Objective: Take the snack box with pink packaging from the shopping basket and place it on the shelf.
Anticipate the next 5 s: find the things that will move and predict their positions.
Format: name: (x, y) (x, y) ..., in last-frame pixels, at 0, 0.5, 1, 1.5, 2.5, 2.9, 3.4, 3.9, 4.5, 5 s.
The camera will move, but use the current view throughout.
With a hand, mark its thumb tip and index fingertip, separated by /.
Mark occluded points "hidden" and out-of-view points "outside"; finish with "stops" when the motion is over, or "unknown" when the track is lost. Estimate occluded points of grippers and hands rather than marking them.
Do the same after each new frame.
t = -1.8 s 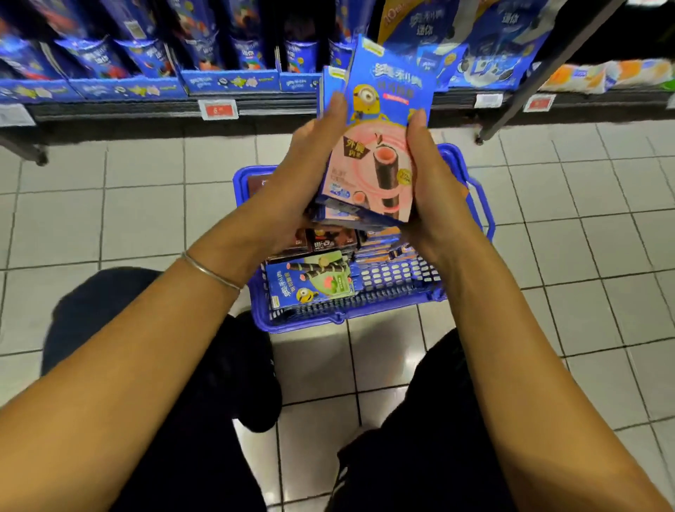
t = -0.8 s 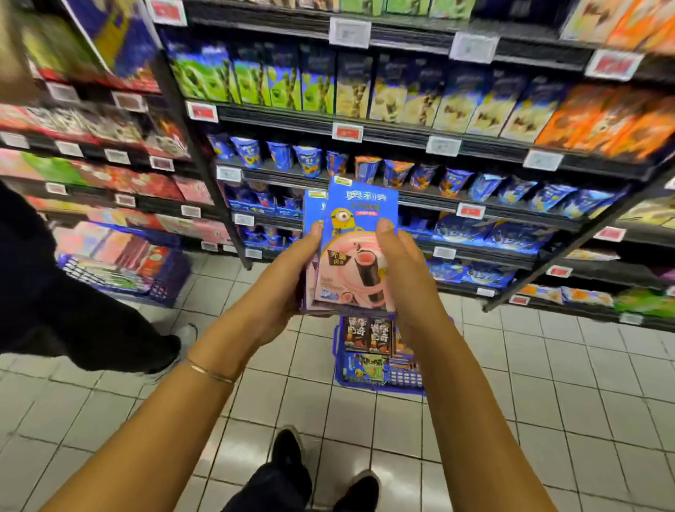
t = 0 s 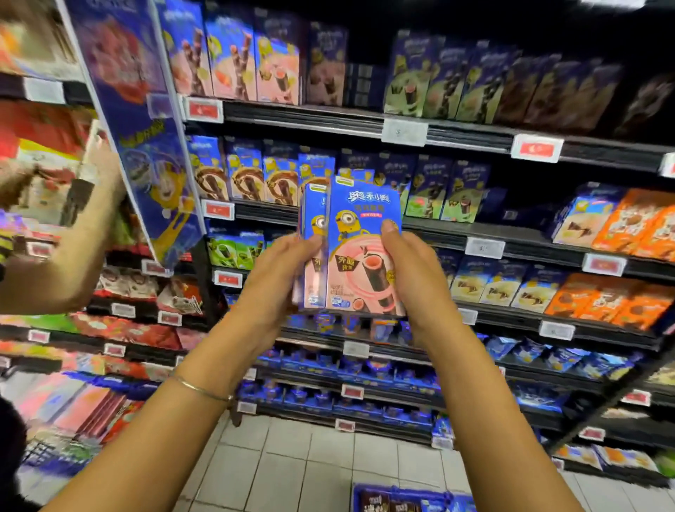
pink Oreo box with single wafer roll picture: (363, 248) (348, 121) (353, 73) (332, 68) (309, 57) (309, 57) (309, 57) (309, 57) hidden hidden
pink Oreo box with single wafer roll picture: (316, 245) (311, 108) (281, 74) (276, 63) (286, 68) (305, 62) (339, 60) (332, 62) (322, 62) (321, 62)
pink Oreo box with strawberries and two sticks: hidden (291, 97) (269, 69) (248, 43) (259, 47) (269, 72) (260, 73) (258, 76) (254, 76) (255, 80)
left hand: (323, 243)/(327, 249) (307, 98)/(308, 109) (263, 64)/(268, 80) (261, 65)/(268, 72) (271, 68)/(278, 68) (270, 69)/(274, 71) (249, 70)/(254, 68) (247, 71)/(253, 75) (245, 68)/(251, 74) (244, 72)/(249, 82)
right hand: (383, 216)/(376, 252) (358, 94)/(355, 112) (365, 47)/(364, 57) (335, 76)/(339, 81) (306, 57)/(310, 65) (315, 75)/(320, 65) (346, 71)/(357, 59) (338, 74)/(352, 75) (323, 76)/(339, 79) (316, 74)/(326, 81)

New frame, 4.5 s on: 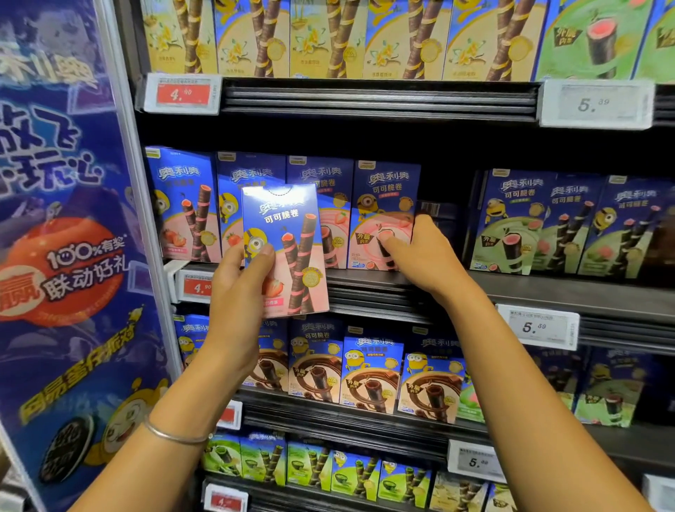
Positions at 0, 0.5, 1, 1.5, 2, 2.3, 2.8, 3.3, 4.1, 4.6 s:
pink Oreo box with strawberries and two sticks: (285, 250) (285, 251) (286, 252) (308, 247) (462, 225) (485, 226) (454, 225) (449, 223) (524, 234) (470, 227)
left hand: (271, 244)/(280, 243) (269, 244)/(275, 251) (273, 247)/(279, 246) (289, 244)/(298, 237) (378, 198)/(365, 180) (362, 176)/(323, 173) (355, 181)/(341, 155) (358, 180)/(332, 153) (385, 196)/(368, 157) (447, 299)/(447, 269)
right hand: (383, 231)/(402, 229) (373, 229)/(384, 232) (373, 229)/(383, 231) (411, 199)/(431, 206) (481, 222)/(490, 202) (509, 227)/(518, 204) (461, 223)/(481, 219) (445, 233)/(462, 221) (526, 250)/(546, 228) (467, 243)/(492, 224)

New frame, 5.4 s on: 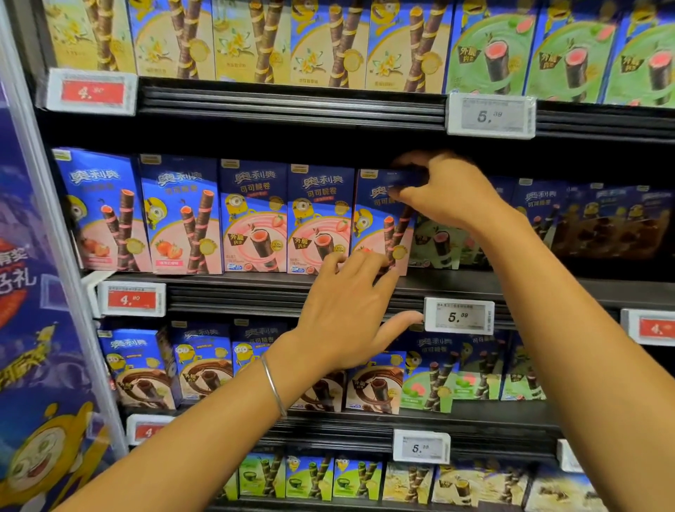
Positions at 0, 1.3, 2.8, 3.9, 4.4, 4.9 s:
pink Oreo box with strawberries and two sticks: (385, 220) (378, 217) (376, 217) (377, 208) stops
left hand: (416, 308)/(386, 277) (340, 215)/(312, 161) (318, 210)/(277, 161) (276, 190)/(257, 167) (262, 177)/(266, 153) (260, 166)/(270, 146)
right hand: (390, 187)/(393, 160) (374, 189)/(386, 170) (365, 146)/(363, 152) (341, 244)/(336, 228) (343, 251)/(343, 226) (344, 252)/(344, 227)

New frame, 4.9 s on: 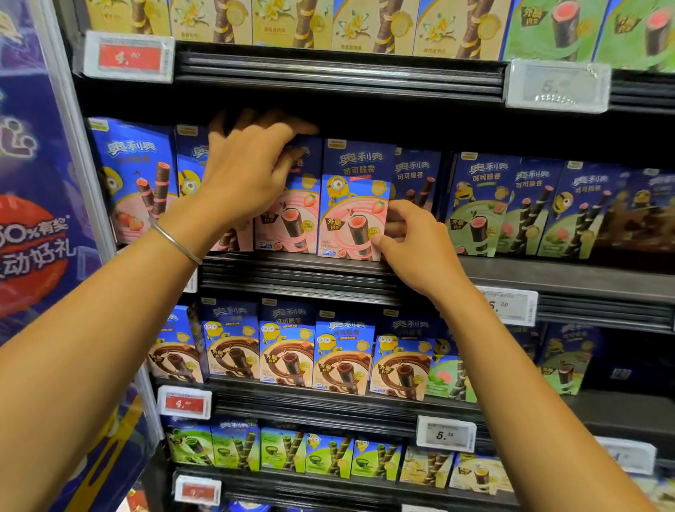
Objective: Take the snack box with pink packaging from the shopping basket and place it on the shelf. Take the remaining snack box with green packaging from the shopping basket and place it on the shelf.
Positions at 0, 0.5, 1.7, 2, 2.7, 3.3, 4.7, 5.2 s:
left hand: (295, 141)/(305, 120) (304, 207)/(285, 161) outside outside outside outside outside unknown
right hand: (377, 234)/(378, 208) (390, 240)/(404, 205) outside outside outside outside outside unknown

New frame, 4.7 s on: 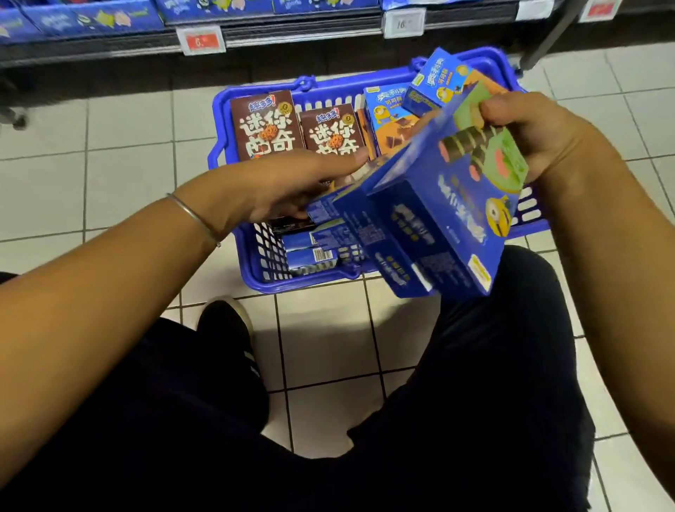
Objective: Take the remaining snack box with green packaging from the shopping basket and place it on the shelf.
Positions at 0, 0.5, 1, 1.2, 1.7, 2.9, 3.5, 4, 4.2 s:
green Oreo box with single wafer roll picture: (388, 248) (343, 65) outside hidden hidden hidden hidden hidden hidden
green Oreo box with two wafer sticks: (464, 190) (456, 35) outside hidden hidden hidden hidden hidden hidden
pair of green Oreo wafer stick boxes: (343, 211) (286, 110) outside hidden hidden hidden hidden hidden hidden

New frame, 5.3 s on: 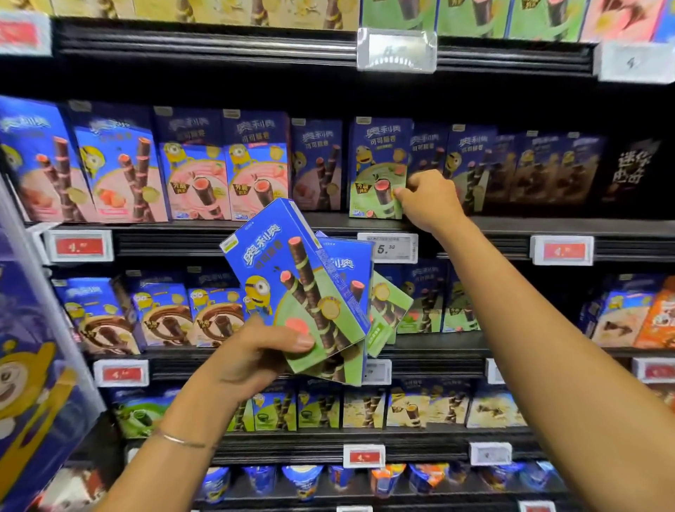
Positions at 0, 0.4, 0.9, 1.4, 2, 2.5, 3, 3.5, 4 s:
green Oreo box with single wafer roll picture: (380, 169) (377, 168) (351, 182) (351, 182) (351, 182) (351, 182) (351, 182) (374, 169) (373, 167)
green Oreo box with two wafer sticks: (385, 308) (386, 311) (373, 309) (354, 312) (354, 320) (356, 323) (369, 323) (404, 338) (401, 338)
pair of green Oreo wafer stick boxes: (303, 290) (302, 290) (291, 288) (272, 300) (271, 307) (273, 309) (284, 310) (319, 319) (317, 321)
left hand: (309, 352)/(309, 352) (318, 365)/(332, 331) (297, 358)/(301, 350) (276, 362)/(299, 314) (275, 371)/(301, 325) (278, 372)/(299, 330) (292, 373)/(309, 328) (323, 381)/(345, 335) (322, 388)/(346, 342)
right hand: (399, 187)/(407, 203) (395, 191)/(414, 186) (322, 150)/(330, 146) (317, 147)/(324, 148) (304, 136)/(304, 107) (299, 136)/(320, 120) (393, 148)/(416, 137) (381, 185)/(403, 179) (385, 185)/(406, 177)

